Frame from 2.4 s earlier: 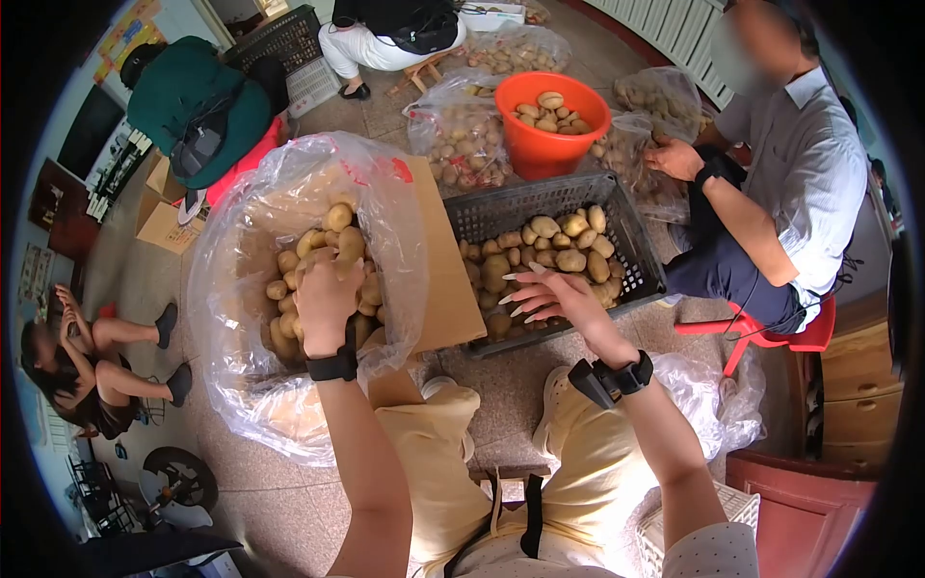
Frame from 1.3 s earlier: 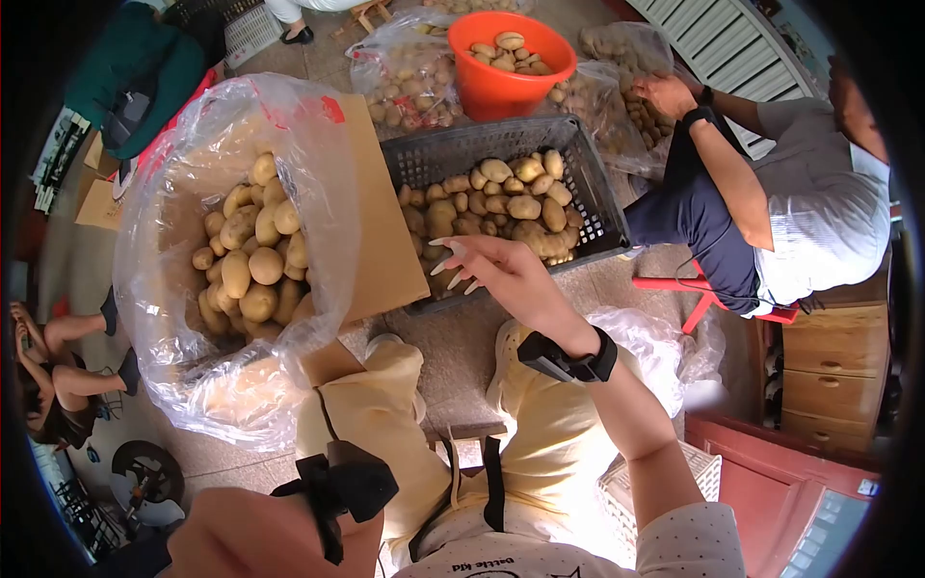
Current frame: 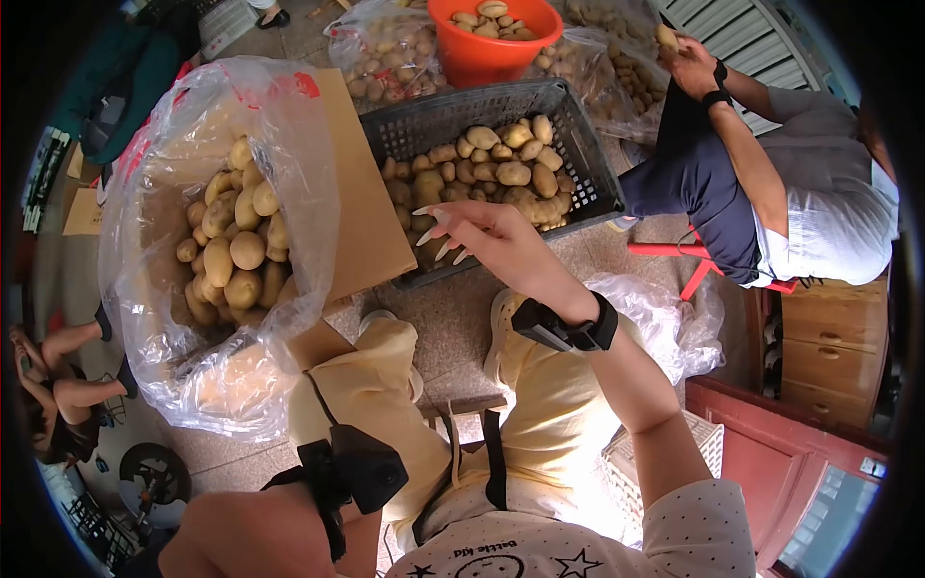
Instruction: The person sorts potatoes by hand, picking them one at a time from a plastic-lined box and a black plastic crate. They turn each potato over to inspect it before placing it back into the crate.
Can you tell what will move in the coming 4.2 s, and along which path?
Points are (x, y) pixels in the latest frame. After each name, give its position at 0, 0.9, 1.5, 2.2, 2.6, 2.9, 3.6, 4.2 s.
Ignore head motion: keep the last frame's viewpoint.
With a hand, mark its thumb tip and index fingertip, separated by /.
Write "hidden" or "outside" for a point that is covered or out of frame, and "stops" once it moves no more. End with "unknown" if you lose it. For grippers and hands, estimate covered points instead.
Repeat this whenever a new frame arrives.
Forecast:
large potato with a green patch: hidden hidden hidden hidden hidden (549, 167) (474, 174) (464, 185)
right hand: (447, 225)/(434, 216) (483, 182)/(470, 179) (528, 185)/(538, 184) (534, 174)/(549, 171) (527, 182)/(545, 175) (533, 172)/(549, 169) (457, 201)/(481, 168) (447, 212)/(473, 177)

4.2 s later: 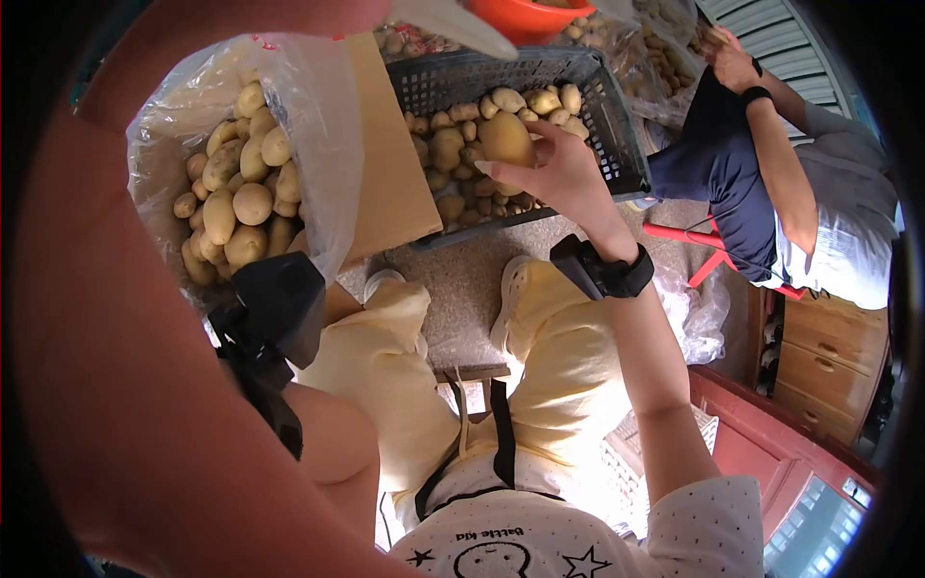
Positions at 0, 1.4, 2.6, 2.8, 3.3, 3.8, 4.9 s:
large potato with a green patch: (506, 144) (524, 137) (515, 152) (514, 166) (519, 139) (517, 151) (520, 170)
left hand: (581, 383)/(585, 227) (561, 560)/(599, 477) (493, 345)/(474, 181) (549, 316)/(555, 193) (548, 290)/(571, 149) (562, 167)/(584, 26) (511, 209)/(532, 103)
right hand: (488, 172)/(514, 138) (510, 151)/(522, 140) (504, 166)/(513, 146) (503, 167)/(515, 140) (508, 161)/(512, 142) (510, 154)/(503, 147) (527, 126)/(482, 153)

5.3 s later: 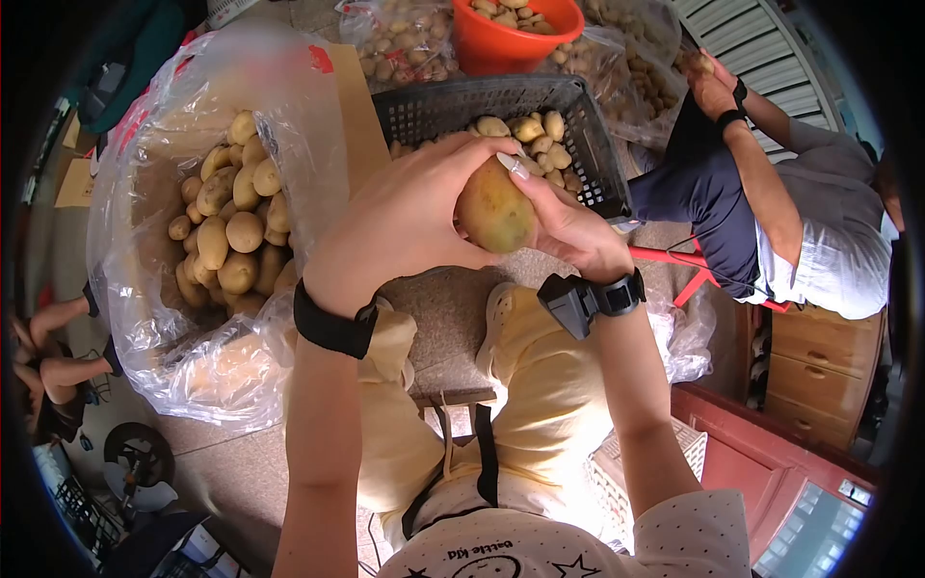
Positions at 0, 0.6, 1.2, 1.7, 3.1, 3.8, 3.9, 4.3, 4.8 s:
large potato with a green patch: (496, 204) (460, 198) (476, 186) (471, 193) (314, 148) (220, 143) hidden hidden hidden
left hand: (488, 248)/(515, 149) (442, 227)/(465, 145) (468, 222)/(464, 129) (499, 200)/(471, 162) (325, 118)/(323, 107) (254, 132)/(223, 129) (274, 128)/(245, 113) (284, 107)/(259, 88) (359, 108)/(353, 109)
right hand: (512, 156)/(476, 184) (490, 178)/(463, 180) (495, 170)/(472, 171) (502, 153)/(485, 176) (544, 139)/(507, 154) (527, 147)/(508, 146) (527, 152)/(515, 146) (553, 140)/(546, 140) (584, 139)/(569, 159)

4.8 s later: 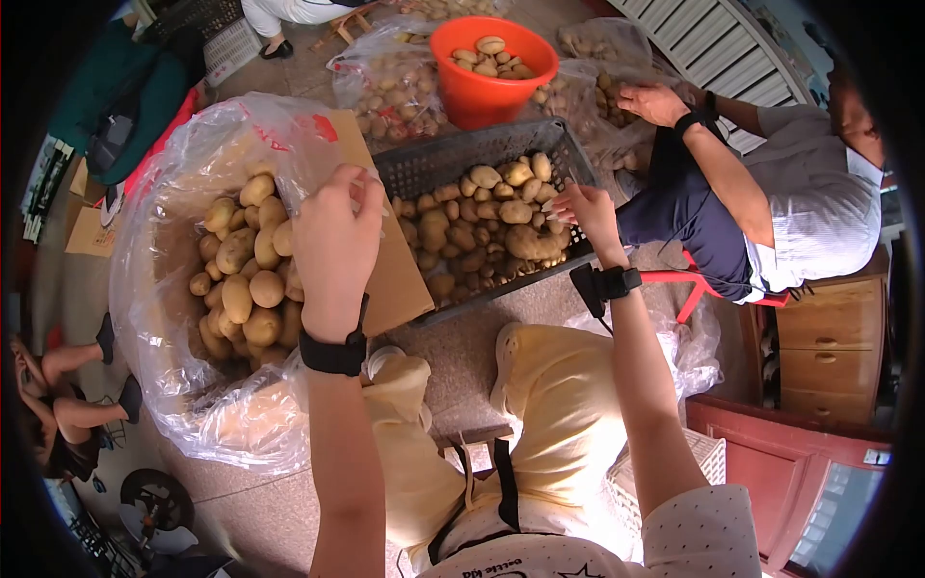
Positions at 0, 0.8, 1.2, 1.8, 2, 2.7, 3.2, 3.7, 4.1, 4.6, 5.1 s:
large oblong tan potato: hidden hidden hidden hidden (553, 202) (502, 216) (506, 221) (494, 224) (486, 243) (495, 233) (492, 234)
left hand: (369, 180)/(363, 179) (404, 175)/(397, 187) (404, 169)/(393, 172) (402, 163)/(396, 169) (399, 164)/(389, 167) (347, 186)/(343, 182) stops
right hand: (567, 181)/(556, 201) (556, 211)/(567, 205) (542, 216)/(564, 204) (543, 207)/(564, 199) (552, 198)/(566, 187) (523, 195)/(499, 195) (513, 222)/(492, 207) (499, 259)/(479, 214) (495, 238)/(475, 226) (508, 200)/(475, 229) (502, 212)/(476, 221)

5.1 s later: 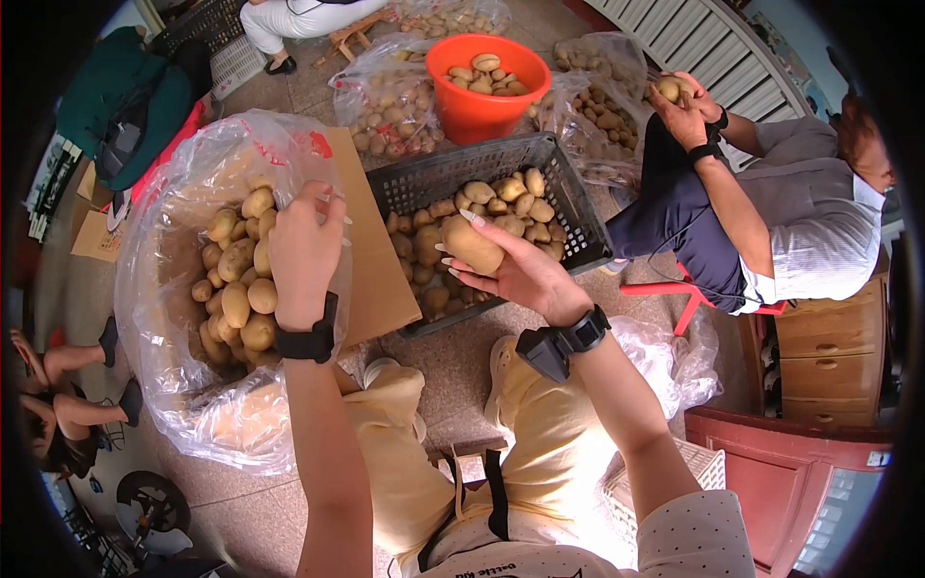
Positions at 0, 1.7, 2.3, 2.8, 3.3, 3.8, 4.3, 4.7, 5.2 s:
large oblong tan potato: (471, 244) (458, 257) (444, 266) (451, 253) (453, 257) (451, 255) (471, 232) (460, 231) (451, 232)
right hand: (479, 222)/(458, 232) (466, 231)/(445, 243) (455, 265)/(439, 255) (461, 247)/(451, 242) (459, 263)/(444, 251) (455, 252)/(441, 247) (484, 209)/(454, 225) (481, 210)/(446, 227) (472, 219)/(447, 235)

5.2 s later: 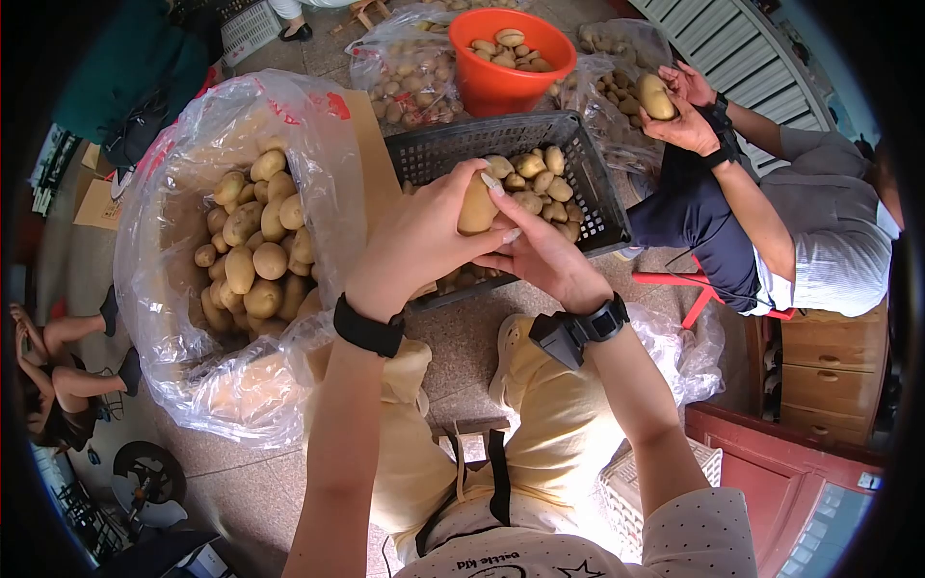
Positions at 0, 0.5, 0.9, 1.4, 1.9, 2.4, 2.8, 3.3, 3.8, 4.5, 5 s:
large oblong tan potato: (477, 201) (454, 202) (445, 197) (429, 185) (416, 182) (398, 179) (432, 191) (454, 219) (469, 206) (250, 195) hidden
left hand: (506, 234)/(486, 163) (461, 222)/(458, 167) (461, 216)/(445, 166) (458, 196)/(427, 162) (448, 196)/(414, 179) (429, 181)/(391, 179) (455, 212)/(426, 192) (466, 242)/(436, 207) (479, 229)/(453, 186) (265, 192)/(237, 204) (297, 152)/(283, 141)
right hand: (501, 189)/(471, 205) (499, 190)/(465, 216) (518, 183)/(482, 202) (518, 182)/(484, 201) (518, 183)/(483, 200) (517, 186)/(485, 202) (509, 189)/(478, 201) (479, 216)/(457, 226) (489, 197)/(468, 213) (495, 202)/(464, 205) (566, 172)/(534, 170)

